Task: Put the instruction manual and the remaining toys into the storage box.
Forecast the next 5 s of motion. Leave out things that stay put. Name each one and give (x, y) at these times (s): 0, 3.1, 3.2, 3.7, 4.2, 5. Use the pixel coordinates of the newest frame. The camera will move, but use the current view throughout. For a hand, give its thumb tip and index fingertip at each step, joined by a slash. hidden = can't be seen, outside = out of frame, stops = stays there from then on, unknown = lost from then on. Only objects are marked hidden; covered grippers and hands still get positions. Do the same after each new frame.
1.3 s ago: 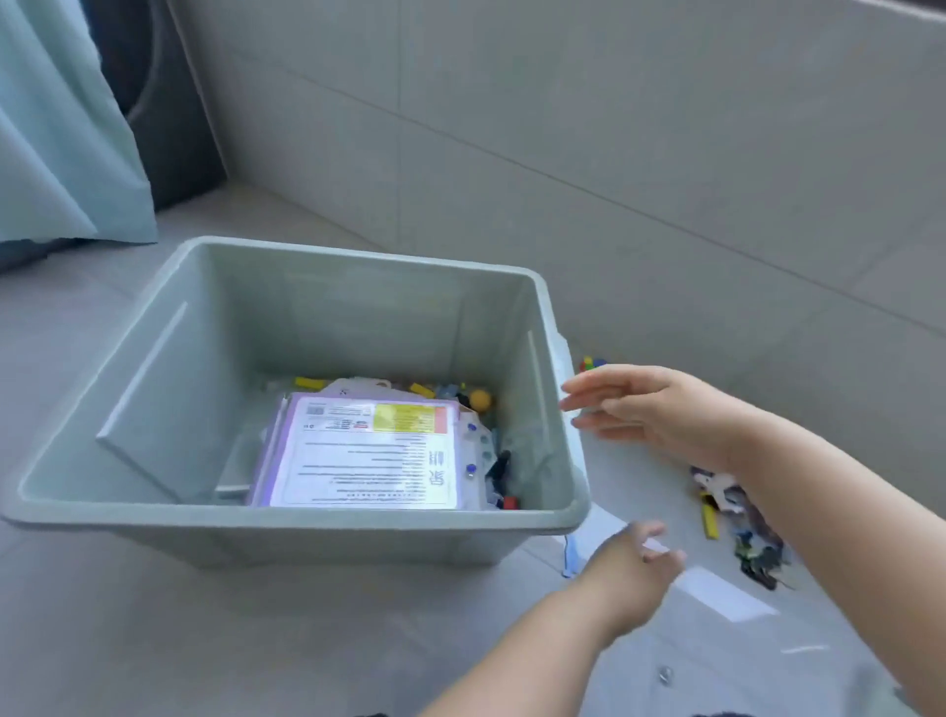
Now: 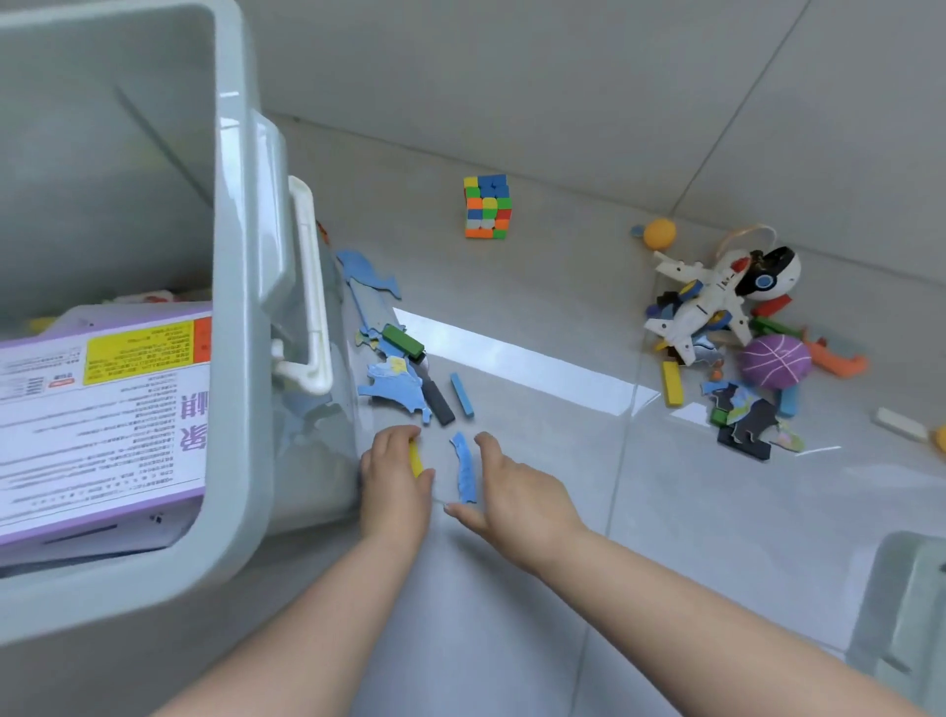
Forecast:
yellow block: (415, 458) (98, 417) stops
black block: (438, 402) (438, 402) (438, 402) (574, 408) (556, 471) (574, 482)
light blue block: (461, 395) (461, 395) (461, 395) (598, 385) (604, 453) (611, 472)
yellow block: (673, 383) (673, 383) (673, 383) (673, 383) (671, 377) (560, 488)
bunch of dark puzzle pieces: (748, 424) (748, 424) (748, 424) (748, 424) (748, 424) (732, 411)
left hand: (424, 471)/(414, 428) (499, 472)/(494, 461) (509, 476)/(509, 459) (526, 466)/(530, 451) (556, 417)/(583, 423) (562, 431)/(595, 427)
right hand: (446, 491)/(476, 431) (365, 222)/(350, 246) (558, 339)/(549, 341) (575, 416)/(583, 383) (652, 399)/(661, 369) (712, 418)/(747, 387)

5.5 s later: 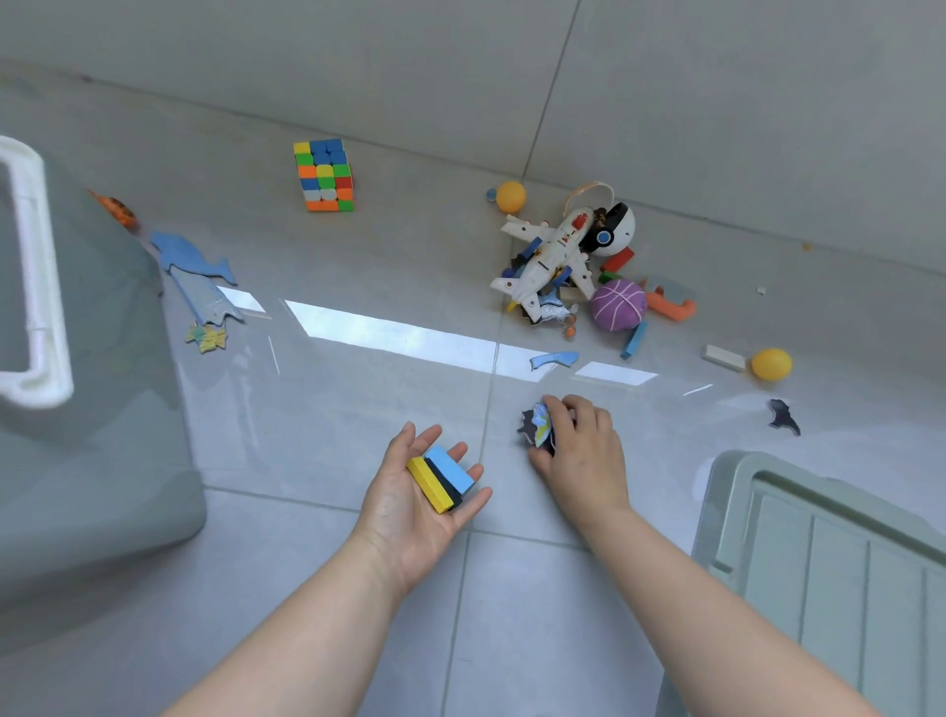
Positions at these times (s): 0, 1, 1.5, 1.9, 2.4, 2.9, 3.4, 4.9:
purple ball: (618, 305) (618, 305) (618, 305) (618, 305) (618, 305) (618, 305) (618, 305) (627, 381)
light blue block: (451, 469) (463, 460) (451, 461) (401, 318) hidden hidden hidden hidden
yellow block: (429, 483) (445, 509) (436, 508) (99, 556) hidden hidden hidden hidden
bunch of dark puzzle pieces: (538, 426) (439, 478) (428, 481) (456, 370) hidden hidden hidden hidden
green block: hidden (537, 416) (541, 407) (339, 450) hidden hidden hidden hidden
left hand: (421, 418)/(455, 418) (433, 437)/(464, 435) (428, 435)/(453, 432) (444, 296)/(437, 273) unknown
right hand: (536, 450)/(547, 411) (560, 429)/(578, 399) (527, 417)/(532, 417) (499, 345)/(507, 342) unknown

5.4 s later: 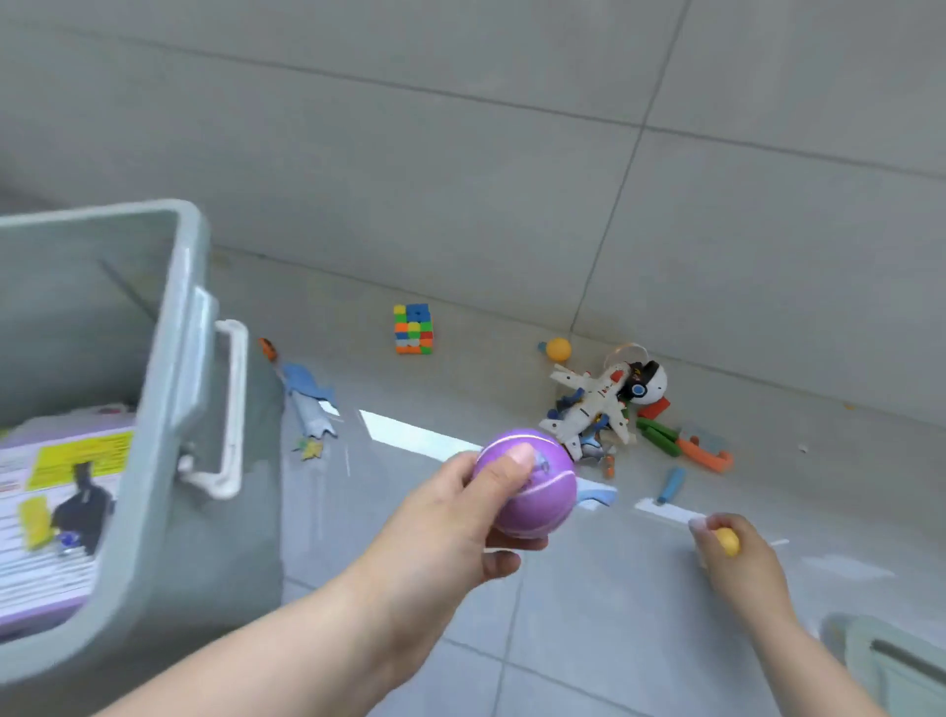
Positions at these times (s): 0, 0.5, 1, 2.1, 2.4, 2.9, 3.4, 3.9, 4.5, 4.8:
purple ball: (526, 482) outside outside hidden hidden hidden hidden hidden hidden hidden
orange ping-pong ball: (726, 541) outside (89, 561) stops
white block: (510, 522) outside hidden hidden hidden hidden hidden hidden hidden hidden
orange and pale blue toy: (705, 449) (705, 449) (705, 449) (705, 449) (651, 446) (638, 449) (668, 458) (542, 506) (517, 491) (528, 515)
light blue block: (671, 483) (671, 483) (671, 483) (671, 483) (671, 483) (671, 483) (671, 483) (671, 483) (533, 513) (514, 538)
left hand: (542, 441)/(543, 459) outside outside (604, 452)/(593, 369) (618, 444)/(585, 358) (573, 477)/(582, 401) (581, 437)/(568, 406) (515, 456)/(557, 462) (493, 459)/(546, 480) (505, 469)/(542, 481)
right hand: (691, 522)/(698, 529) outside outside (685, 477)/(714, 413) (651, 455)/(650, 419) (645, 479)/(650, 457) (648, 461)/(657, 450) (592, 458)/(599, 438) (515, 534)/(520, 478) (588, 489)/(597, 459)

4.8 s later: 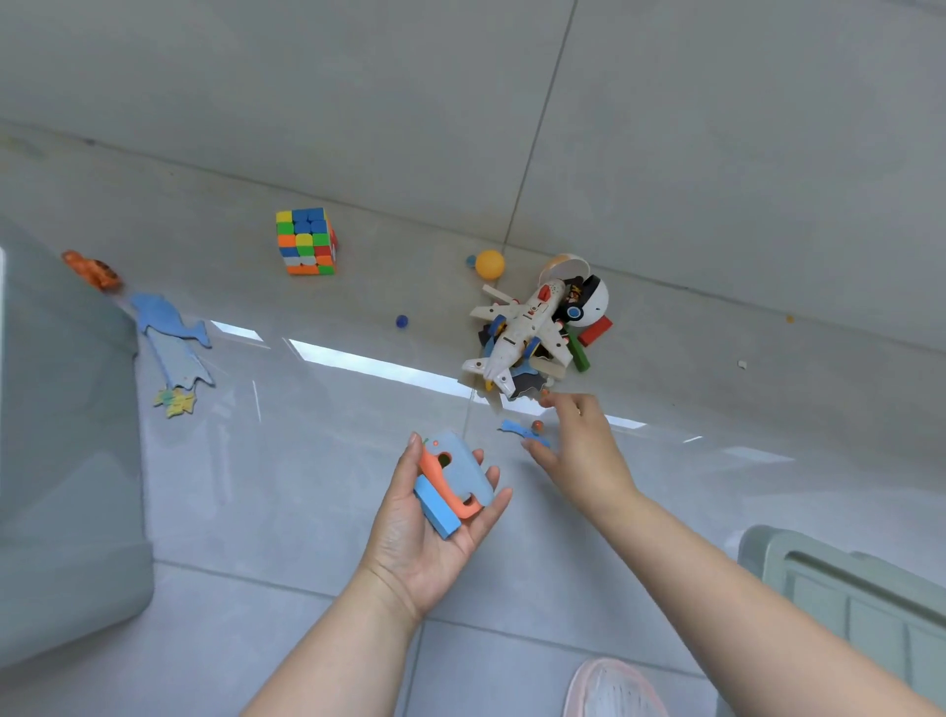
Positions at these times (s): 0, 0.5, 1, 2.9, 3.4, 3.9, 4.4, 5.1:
Rubik's cube: (306, 241) (306, 241) (306, 241) (306, 241) (306, 241) (306, 241) (306, 241) (322, 317)
orange and pale blue toy: (455, 475) (451, 478) outside hidden hidden outside stops
curved blue puzzle piece: (522, 432) (516, 411) hidden hidden hidden hidden hidden hidden
right hand: (528, 434)/(538, 399) (524, 419)/(514, 407) unknown

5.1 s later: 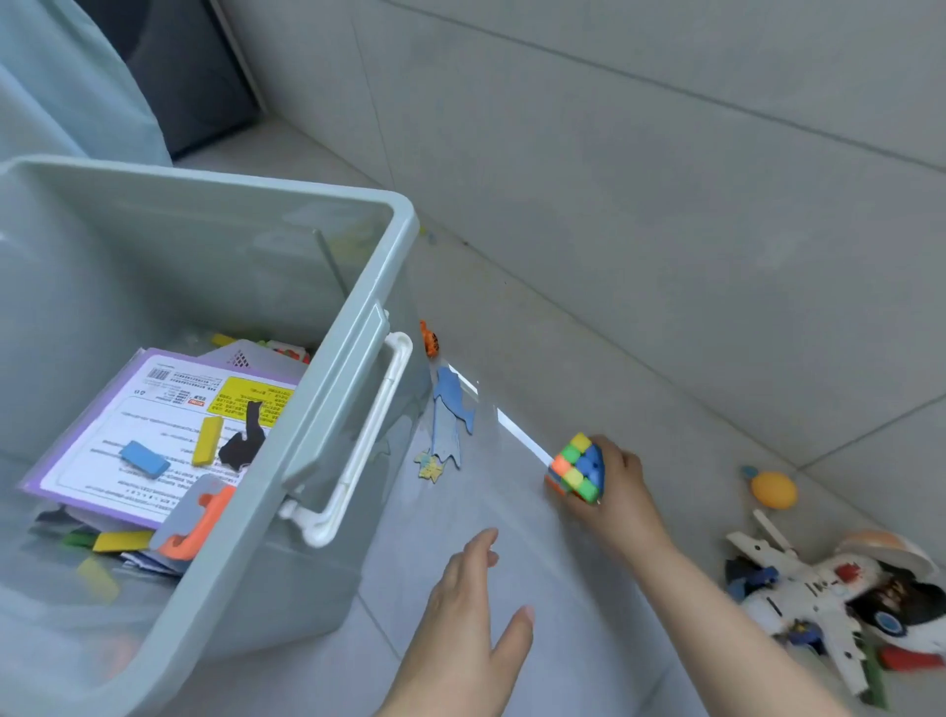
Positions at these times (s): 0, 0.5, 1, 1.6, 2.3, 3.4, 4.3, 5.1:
Rubik's cube: (578, 469) outside (155, 561) stops
white toy airplane: (806, 599) (806, 599) (806, 599) (829, 600) (915, 497) (128, 488) stops
round white and black toy: (905, 609) (905, 609) (905, 609) (930, 612) outside hidden hidden hidden
black puzzle piece with white and green blocks: hidden hidden hidden hidden (821, 654) (821, 654) (848, 658) outside
left hand: (530, 586)/(499, 507) (105, 221)/(57, 56) (277, 396)/(279, 296) (834, 677)/(808, 550) (859, 566)/(914, 450) outside/(613, 612) outside (732, 661)/(783, 680)
right hand: (551, 483)/(571, 454) (455, 498)/(498, 334) (804, 670)/(856, 627) (903, 622)/outside outside outside/(872, 715) (787, 667)/(819, 579) (815, 696)/(815, 673)

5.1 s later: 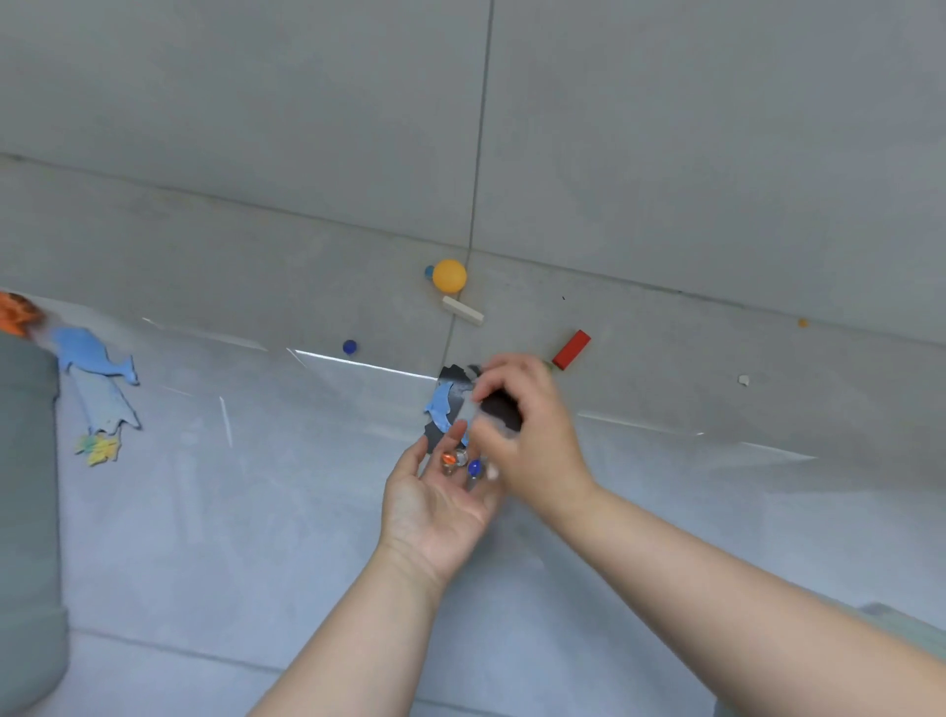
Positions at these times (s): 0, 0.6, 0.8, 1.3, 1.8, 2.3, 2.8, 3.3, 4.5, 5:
green block: hidden (532, 382) (485, 396) (422, 496) (404, 493) (341, 527) (317, 546) hidden hidden hidden
black puzzle piece with white and green blocks: (501, 409) (421, 488) (419, 490) (383, 504) (364, 502) (293, 538) (261, 560) outside hidden hidden
blue dolphin and dark puzzle pieces: (443, 405) (443, 405) (443, 405) (443, 405) (443, 405) (451, 433) (468, 455) outside hidden hidden
orange marble: (480, 406) (480, 406) (468, 423) (438, 468) (405, 516) (357, 484) (342, 484) hidden hidden hidden
left hand: (439, 432)/(470, 421) (407, 433)/(438, 441) (392, 433)/(440, 434) (384, 454)/(412, 453) (367, 458)/(392, 455) (302, 479)/(333, 480) (244, 473)/(307, 494) outside outside/(402, 647) (584, 446)/(566, 379)
right hand: (473, 417)/(471, 401) (526, 397)/(532, 359) (468, 425)/(480, 356) (486, 386)/(469, 364) (385, 458)/(394, 419) (424, 471)/(427, 413) (442, 467)/(460, 432) unknown

